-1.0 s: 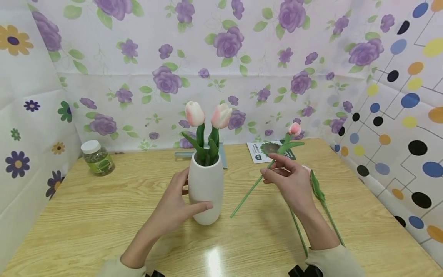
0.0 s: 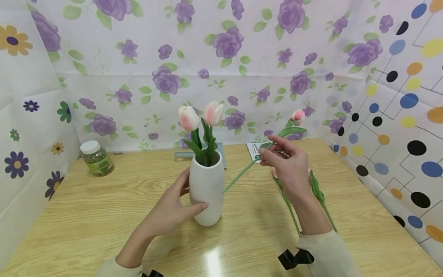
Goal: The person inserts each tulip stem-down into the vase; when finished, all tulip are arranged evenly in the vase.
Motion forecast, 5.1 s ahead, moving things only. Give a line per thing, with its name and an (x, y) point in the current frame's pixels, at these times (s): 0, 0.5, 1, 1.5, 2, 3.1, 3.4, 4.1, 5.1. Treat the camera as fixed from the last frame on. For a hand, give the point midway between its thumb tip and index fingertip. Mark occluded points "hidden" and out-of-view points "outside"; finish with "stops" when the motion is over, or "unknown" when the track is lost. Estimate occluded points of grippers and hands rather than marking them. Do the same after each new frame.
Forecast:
pink tulip with green stem: (267, 149) (267, 142) (270, 133) (274, 126) (277, 114) (250, 101) (236, 108) (217, 150) (217, 150)
right hand: (260, 143) (261, 136) (265, 126) (267, 120) (265, 113) (229, 122) (219, 136) (225, 158) (278, 172)

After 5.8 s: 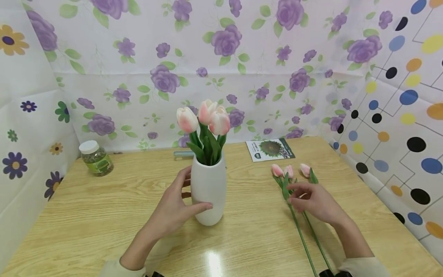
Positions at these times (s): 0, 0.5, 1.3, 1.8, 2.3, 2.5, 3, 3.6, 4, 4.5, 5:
pink tulip with green stem: (292, 211) (292, 211) (292, 212) (290, 213) (283, 213) (284, 207) (280, 201) (279, 192) (278, 184) (275, 176) (273, 167)
right hand: (283, 191) (283, 204) (283, 211) (280, 208) (275, 204) (274, 200) (273, 193) (272, 188) (271, 180) (269, 170) (267, 162)

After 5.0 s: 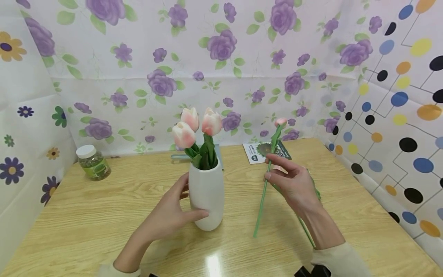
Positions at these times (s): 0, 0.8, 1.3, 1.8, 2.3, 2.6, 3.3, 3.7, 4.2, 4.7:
pink tulip with green stem: (269, 168) (262, 150) (263, 137) (264, 134) (269, 128) (273, 123) (278, 107) (268, 99) (250, 99) (241, 115)
right hand: (263, 164) (256, 145) (255, 133) (257, 130) (260, 125) (264, 120) (260, 112) (246, 116) (230, 126) (223, 139)

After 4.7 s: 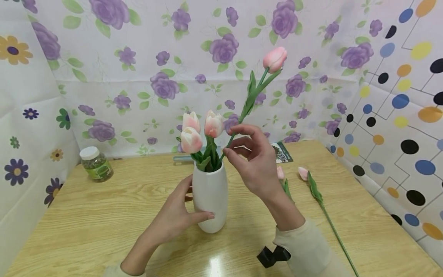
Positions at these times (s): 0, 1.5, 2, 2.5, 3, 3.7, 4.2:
pink tulip with green stem: (243, 117) (221, 151) stops
pink tulip with green stem: (288, 192) (288, 192) (288, 192) (288, 192) (288, 192) (288, 192) (298, 211)
right hand: (226, 141) (260, 174) (277, 184) (288, 188) (291, 201) (288, 213) (289, 214)

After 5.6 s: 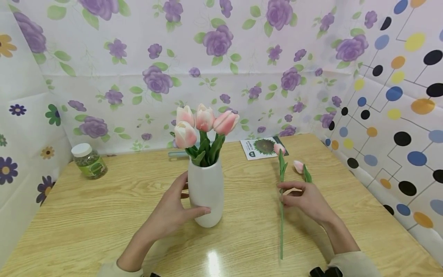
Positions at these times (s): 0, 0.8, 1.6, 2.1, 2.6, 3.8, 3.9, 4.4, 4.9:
pink tulip with green stem: (282, 193) (280, 175) (278, 149) (280, 131) (284, 118) (272, 98) (270, 98) (256, 88) (249, 113)
right hand: (275, 191) (272, 172) (271, 144) (272, 127) (270, 118) (249, 115) (247, 117) (234, 120) (225, 145)

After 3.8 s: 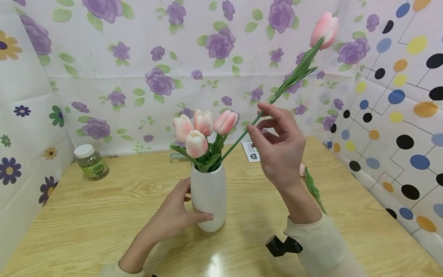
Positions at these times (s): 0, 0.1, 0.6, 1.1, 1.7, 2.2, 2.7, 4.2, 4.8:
pink tulip with green stem: (273, 100) (272, 101) (258, 90) (251, 116) (241, 127) (228, 142) stops
right hand: (251, 118) (249, 119) (236, 122) (227, 147) (221, 158) (226, 171) (263, 174) (314, 200) (311, 208)

